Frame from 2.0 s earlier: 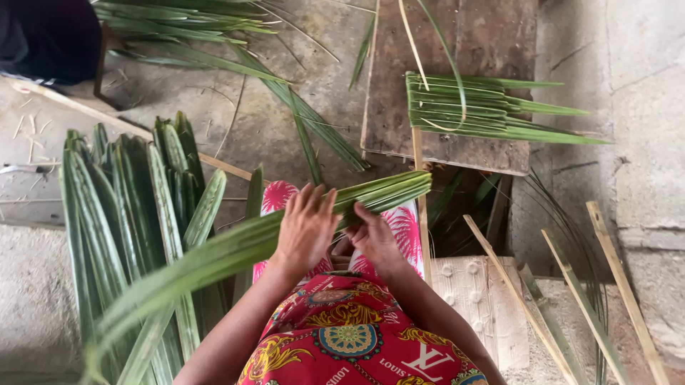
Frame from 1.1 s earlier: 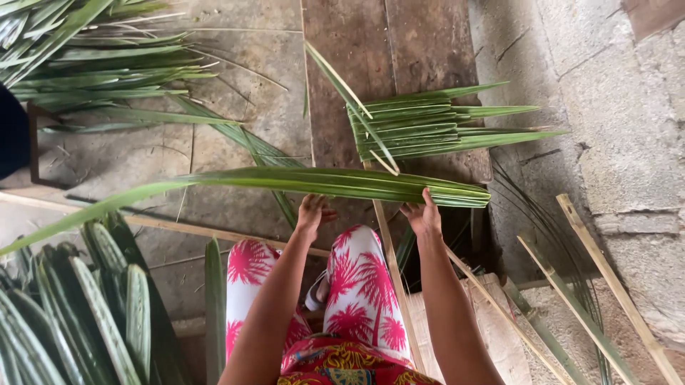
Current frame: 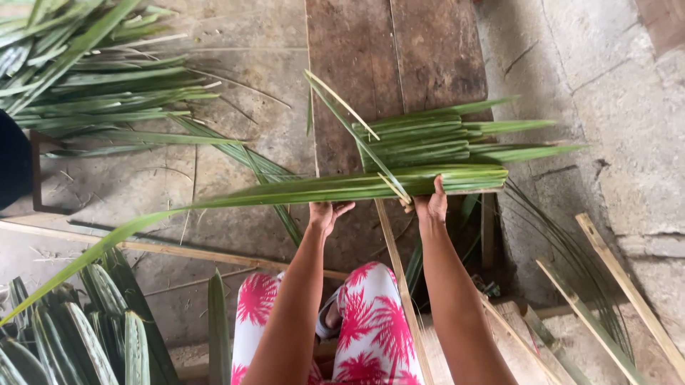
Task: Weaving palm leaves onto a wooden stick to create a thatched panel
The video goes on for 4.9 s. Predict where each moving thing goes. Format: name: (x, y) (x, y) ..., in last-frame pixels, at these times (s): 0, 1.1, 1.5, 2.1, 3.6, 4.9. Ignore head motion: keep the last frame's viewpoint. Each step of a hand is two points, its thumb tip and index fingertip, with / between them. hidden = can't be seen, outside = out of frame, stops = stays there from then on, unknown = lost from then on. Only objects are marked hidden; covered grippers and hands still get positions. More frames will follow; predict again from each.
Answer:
long green palm leaves: (310, 190) (341, 200) (341, 204) (336, 204) (328, 208) (343, 206)
left hand: (330, 185)/(333, 186) (379, 216)/(384, 220) (369, 218)/(368, 220) (379, 215)/(379, 190) (347, 200)/(354, 190) (375, 215)/(375, 191)
right hand: (440, 172)/(432, 172) (408, 186)/(406, 195) (403, 185)/(403, 190) (406, 190)/(406, 198) (392, 191)/(398, 200) (382, 194)/(388, 198)

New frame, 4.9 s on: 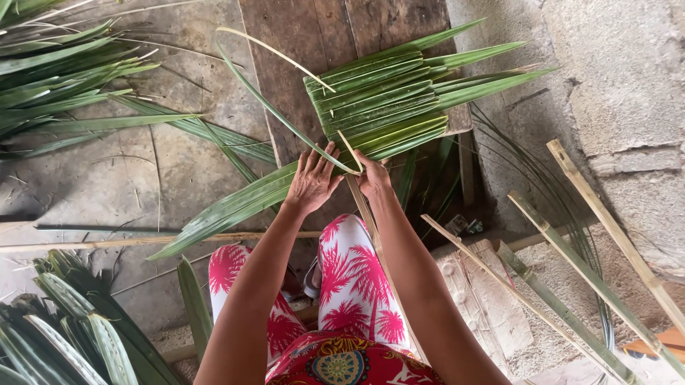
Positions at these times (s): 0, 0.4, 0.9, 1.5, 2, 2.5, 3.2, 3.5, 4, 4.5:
long green palm leaves: (310, 171) (314, 172) (311, 168) (353, 152) (376, 155) (398, 137) (385, 153) (377, 148) (383, 132) (382, 140)
thatched leaf panel on wooden stick: (377, 98) (377, 98) (377, 98) (371, 102) (359, 109) (366, 100) (353, 101) (350, 97) (353, 93) (356, 100)
left hand: (344, 176)/(340, 150) (341, 177)/(349, 153) (337, 162)/(335, 152) (346, 144)/(337, 160) (333, 149)/(330, 157) (336, 144)/(333, 150) (310, 150)/(324, 156) (317, 166)/(328, 161) (319, 162)/(324, 154) (322, 163)/(328, 157)
right hand: (351, 151)/(359, 155) (359, 143)/(364, 155) (352, 144)/(362, 152) (348, 141)/(359, 149) (362, 156)/(367, 175) (395, 133)/(394, 148) (380, 137)/(385, 148) (382, 131)/(388, 145) (387, 126)/(399, 134) (380, 122)/(391, 139)

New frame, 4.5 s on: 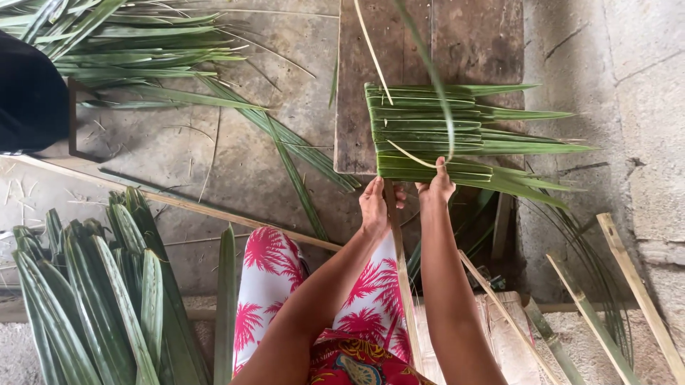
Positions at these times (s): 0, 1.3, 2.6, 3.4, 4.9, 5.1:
thin flexible binding strip: (412, 30) (412, 30) (514, 35) (548, 116) (652, 102) (613, 142)
left hand: (381, 177)/(387, 173) (381, 148)/(379, 160) (391, 89)/(387, 86) (390, 132)/(389, 126) (385, 150)/(387, 141) (376, 147)/(377, 158)
right hand: (442, 155)/(446, 173) (438, 150)/(436, 165) (396, 134)/(400, 148) (399, 140)/(401, 146) (401, 134)/(402, 146) (401, 131)/(401, 146)

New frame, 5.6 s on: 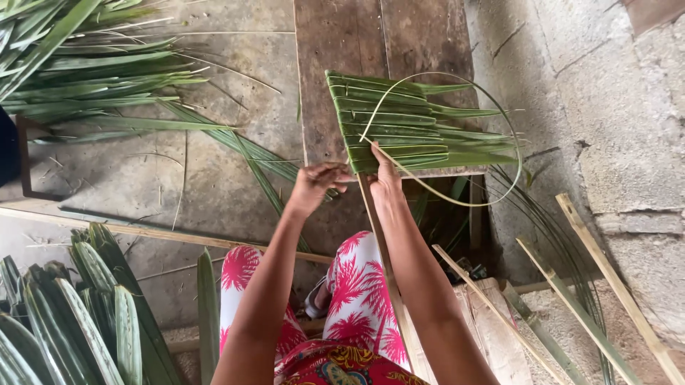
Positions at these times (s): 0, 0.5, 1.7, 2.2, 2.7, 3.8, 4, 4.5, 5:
thatched leaf panel on wooden stick: (391, 122) (389, 122) (392, 131) (383, 144) (383, 146) (390, 138) (388, 138) stops
thin flexible binding strip: (508, 123) (484, 177) (442, 164) (407, 161) (371, 127) (365, 84) (339, 105) (359, 108) (363, 109)
left hand: (341, 171)/(346, 165) (349, 167)/(353, 165) (354, 163)/(354, 161) (359, 176)/(357, 175) (378, 208)/(382, 204) (338, 113)/(338, 114) (341, 127)/(340, 127) (350, 137)/(347, 136) (341, 169)/(345, 163)
right hand: (369, 137)/(370, 149) (367, 138)/(369, 150) (369, 150)/(368, 157) (368, 154)/(370, 166) (375, 162)/(381, 176) (360, 155)/(380, 179) (356, 155)/(381, 184) (357, 160)/(366, 176) (357, 158)/(367, 174)

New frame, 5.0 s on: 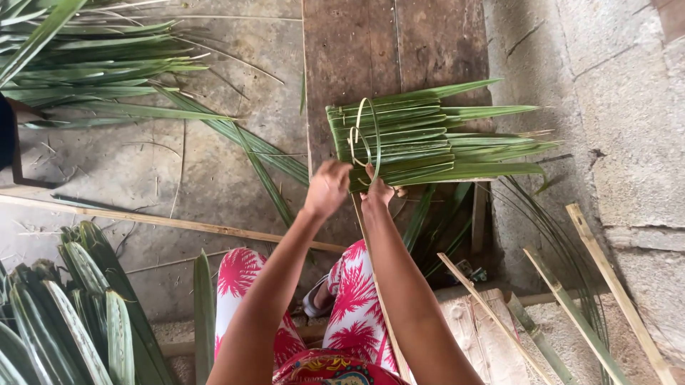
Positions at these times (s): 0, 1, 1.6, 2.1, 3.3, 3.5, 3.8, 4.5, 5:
thatched leaf panel on wooden stick: (393, 141) (393, 159) (398, 156) (397, 154) (398, 149) (402, 155) stops
thin flexible binding strip: (372, 112) (404, 102) (406, 74) (398, 116) (323, 363) stops
left hand: (347, 174)/(351, 168) (393, 212)/(396, 203) (385, 202)/(389, 202) (395, 263)/(405, 259) (395, 299)/(383, 259) (343, 310)/(331, 270) (298, 332)/(292, 310) (178, 377)/(179, 373) outside
right hand: (364, 163)/(373, 178) (361, 174)/(360, 164) (374, 175)/(360, 157) (365, 171)/(362, 186) (383, 170)/(357, 185) (393, 186)/(377, 190) (392, 220)/(381, 214) (391, 259)/(390, 250) (400, 259)/(403, 250)

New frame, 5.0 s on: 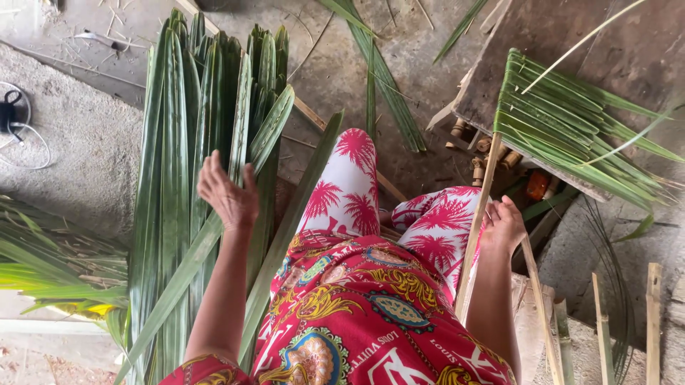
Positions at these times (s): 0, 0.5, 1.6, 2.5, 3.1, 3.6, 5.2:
long green palm leaves: (211, 160) (208, 164) (149, 152) (327, 222) (359, 200) (372, 199) (609, 226)
left hand: (246, 164)/(215, 150) (220, 168)/(191, 165) outside (304, 195)/(291, 187) (402, 166)/(388, 146) (401, 159)/(409, 148) (518, 249)/(543, 183)
right hand: (501, 202)/(505, 197) (517, 211)/(528, 203) (433, 186)/(430, 176) (402, 171)/(399, 153) (392, 170)/(393, 163) (393, 174)/(395, 169) unknown

